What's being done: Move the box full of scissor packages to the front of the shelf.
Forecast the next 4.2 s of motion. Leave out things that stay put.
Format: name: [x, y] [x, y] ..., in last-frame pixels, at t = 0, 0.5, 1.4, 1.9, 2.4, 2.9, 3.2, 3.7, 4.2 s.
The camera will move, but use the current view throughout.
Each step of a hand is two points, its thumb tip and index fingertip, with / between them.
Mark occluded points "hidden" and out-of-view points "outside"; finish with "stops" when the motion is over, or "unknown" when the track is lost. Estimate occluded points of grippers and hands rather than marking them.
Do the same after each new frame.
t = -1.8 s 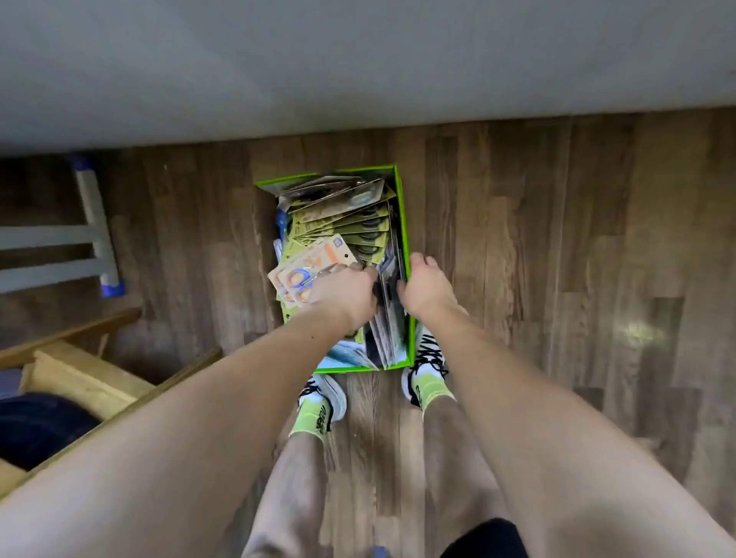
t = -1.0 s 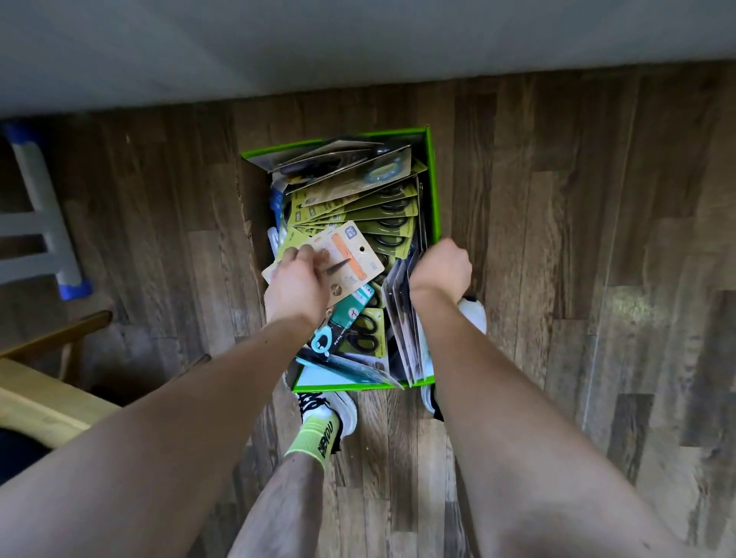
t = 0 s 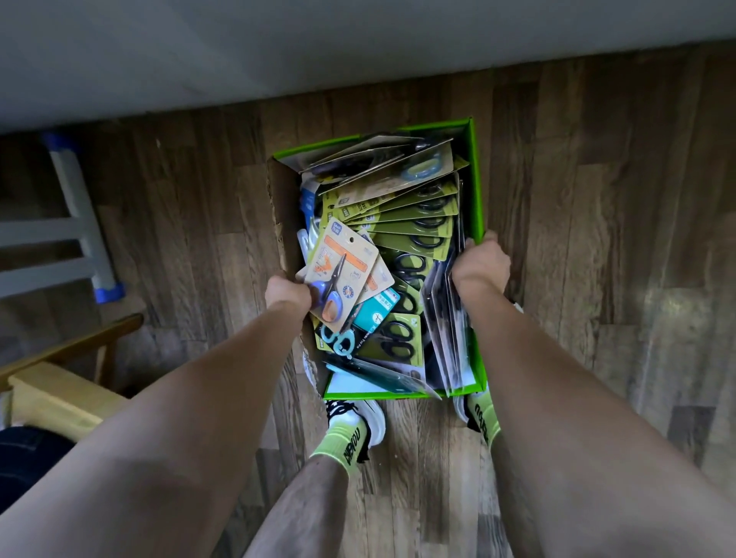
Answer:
green cardboard box of scissor packages: [383, 262] [393, 303] hidden hidden hidden hidden hidden hidden hidden
orange and blue scissors package: [338, 276] [339, 308] hidden hidden hidden hidden hidden hidden hidden
orange and blue scissors package: [370, 276] [384, 305] hidden hidden hidden hidden hidden hidden hidden
teal scissors package: [360, 321] [360, 368] hidden hidden hidden hidden hidden hidden hidden
teal scissors package: [374, 375] [370, 434] hidden hidden hidden hidden hidden hidden hidden
left hand: [308, 290]/[293, 278] [286, 307]/[277, 307] unknown
right hand: [478, 239]/[485, 240] [512, 283]/[517, 282] unknown

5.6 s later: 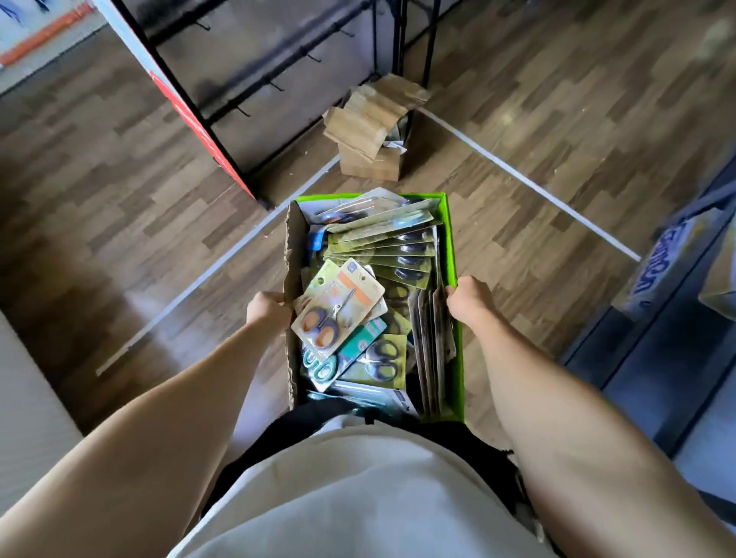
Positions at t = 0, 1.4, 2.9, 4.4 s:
green cardboard box of scissor packages: [374, 307] [495, 85] outside outside
orange and blue scissors package: [338, 308] [468, 78] outside outside
orange and blue scissors package: [371, 307] [495, 85] outside outside
teal scissors package: [344, 351] [461, 114] outside outside
teal scissors package: [347, 400] hidden [589, 0] outside
left hand: [286, 309]/[294, 313] [437, 58]/[439, 66] outside outside
right hand: [452, 287]/[460, 292] [571, 82]/[572, 88] outside outside

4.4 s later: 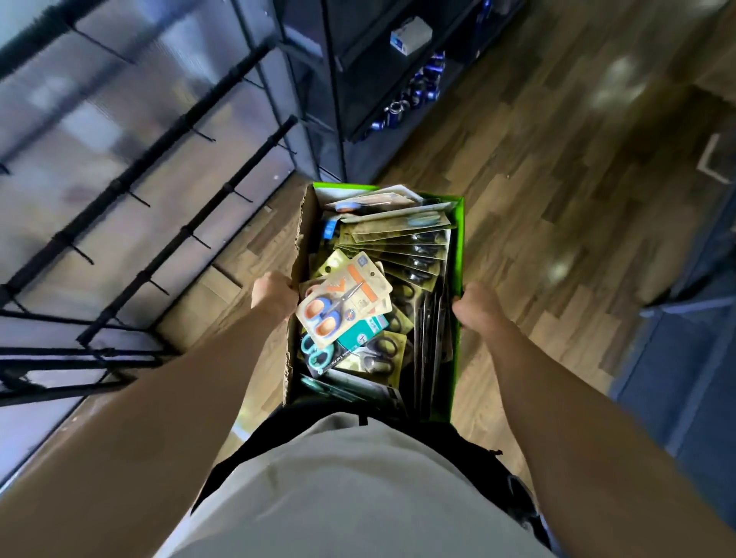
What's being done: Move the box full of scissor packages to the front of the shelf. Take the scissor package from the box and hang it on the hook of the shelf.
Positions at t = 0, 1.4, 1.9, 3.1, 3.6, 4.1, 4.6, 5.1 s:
green cardboard box of scissor packages: [376, 301] [343, 182] [334, 220] [335, 227] stops
orange and blue scissors package: [343, 299] [330, 222] [329, 247] [329, 249] [331, 249] [330, 255] [327, 243] [295, 185]
orange and blue scissors package: [377, 303] [349, 211] [342, 237] [339, 241] [339, 243] [338, 242] [332, 226] [311, 160]
teal scissors package: [345, 339] [351, 228] [347, 253] stops
teal scissors package: [340, 392] [386, 279] [376, 288] [370, 278] stops
left hand: [286, 293]/[295, 299] [302, 239]/[303, 243] [308, 261]/[310, 268] [319, 266]/[317, 262] [321, 241]/[320, 231] [322, 242]/[322, 240] [318, 237]/[319, 236] [276, 175]/[280, 174]
right hand: [459, 303]/[461, 304] [384, 170]/[383, 170] [368, 201]/[366, 199] [353, 215]/[349, 215] [341, 235]/[341, 234] [347, 233]/[346, 235] [336, 217]/[336, 219] [307, 144]/[306, 148]

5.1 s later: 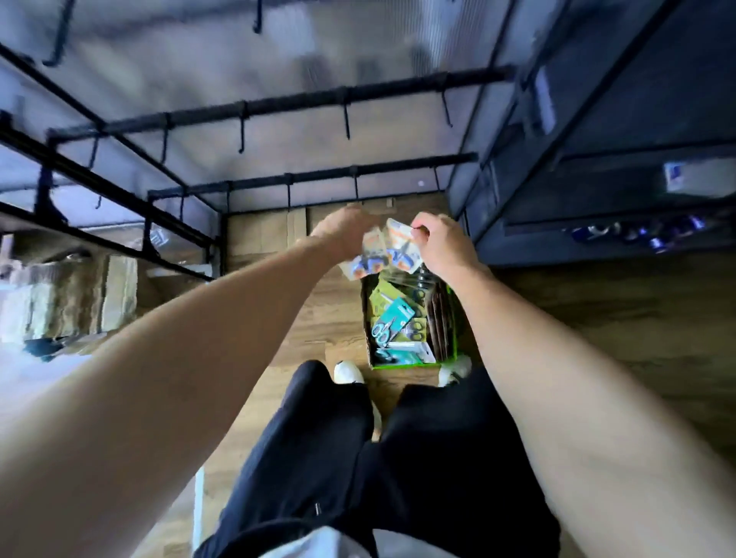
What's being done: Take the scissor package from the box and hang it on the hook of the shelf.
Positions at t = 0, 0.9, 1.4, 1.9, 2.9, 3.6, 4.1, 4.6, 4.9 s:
orange and blue scissors package: [366, 255] [397, 191] [403, 144] [498, 62] outside [445, 91] [426, 145] [423, 157] [423, 162]
orange and blue scissors package: [405, 247] [449, 180] [454, 134] [539, 35] outside [524, 100] [460, 154] [447, 148] [456, 144]
left hand: [353, 233]/[363, 232] [382, 160]/[396, 159] [401, 134]/[411, 109] [492, 57]/[507, 28] outside [492, 36]/[499, 39] [422, 123]/[421, 122] [404, 152]/[416, 140] [404, 143]/[417, 139]
right hand: [417, 228]/[415, 228] [455, 142]/[455, 148] [477, 108]/[475, 115] [560, 0]/[555, 5] outside [552, 47]/[538, 57] [474, 130]/[466, 136] [458, 124]/[454, 131] [469, 115]/[463, 124]

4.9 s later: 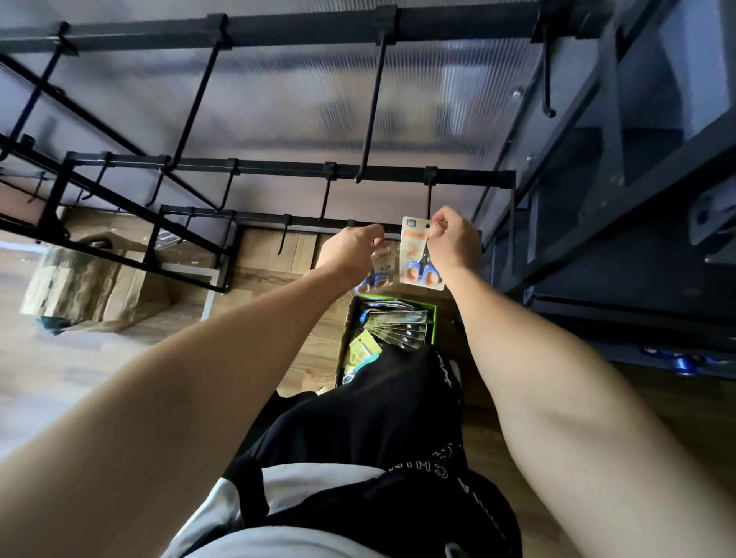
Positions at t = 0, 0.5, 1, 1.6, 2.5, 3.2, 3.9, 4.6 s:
orange and blue scissors package: [377, 269] [387, 267] [414, 268] [426, 257] [431, 259] [423, 224] stops
orange and blue scissors package: [422, 253] [425, 214] stops
left hand: [363, 245]/[378, 243] [379, 241]/[388, 243] [397, 248]/[409, 246] [379, 245]/[386, 234] [385, 251]/[392, 246] [370, 284]/[378, 273] [331, 379]/[341, 370] [350, 379]/[356, 369]
right hand: [445, 223]/[438, 230] [453, 195]/[455, 191] [420, 260]/[424, 254] [447, 231]/[444, 237] [453, 235]/[447, 241] [425, 300]/[426, 298] [378, 407]/[385, 396] [376, 405]/[376, 396]

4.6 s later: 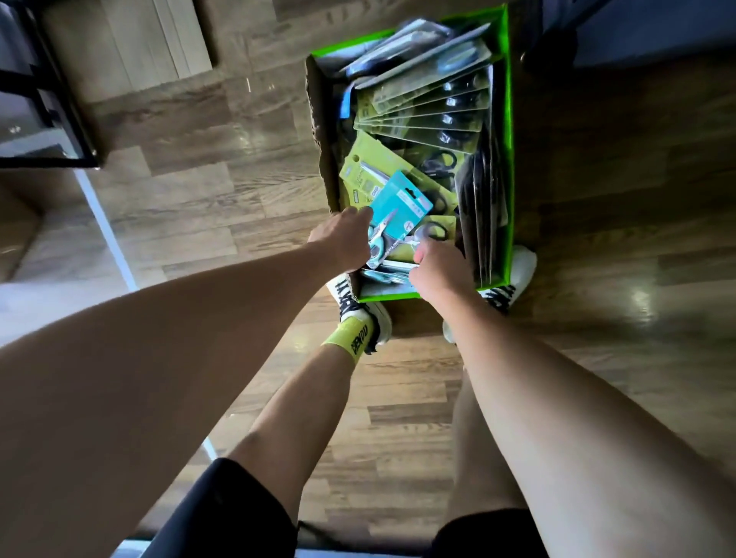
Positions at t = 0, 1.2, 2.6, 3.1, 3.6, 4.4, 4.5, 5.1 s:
teal scissors package: [394, 215] [417, 235] hidden hidden hidden hidden hidden hidden
teal scissors package: [385, 275] [359, 181] hidden hidden hidden hidden hidden hidden
left hand: [362, 238]/[367, 216] [337, 205]/[346, 200] unknown
right hand: [425, 267]/[420, 251] [441, 226]/[438, 207] unknown

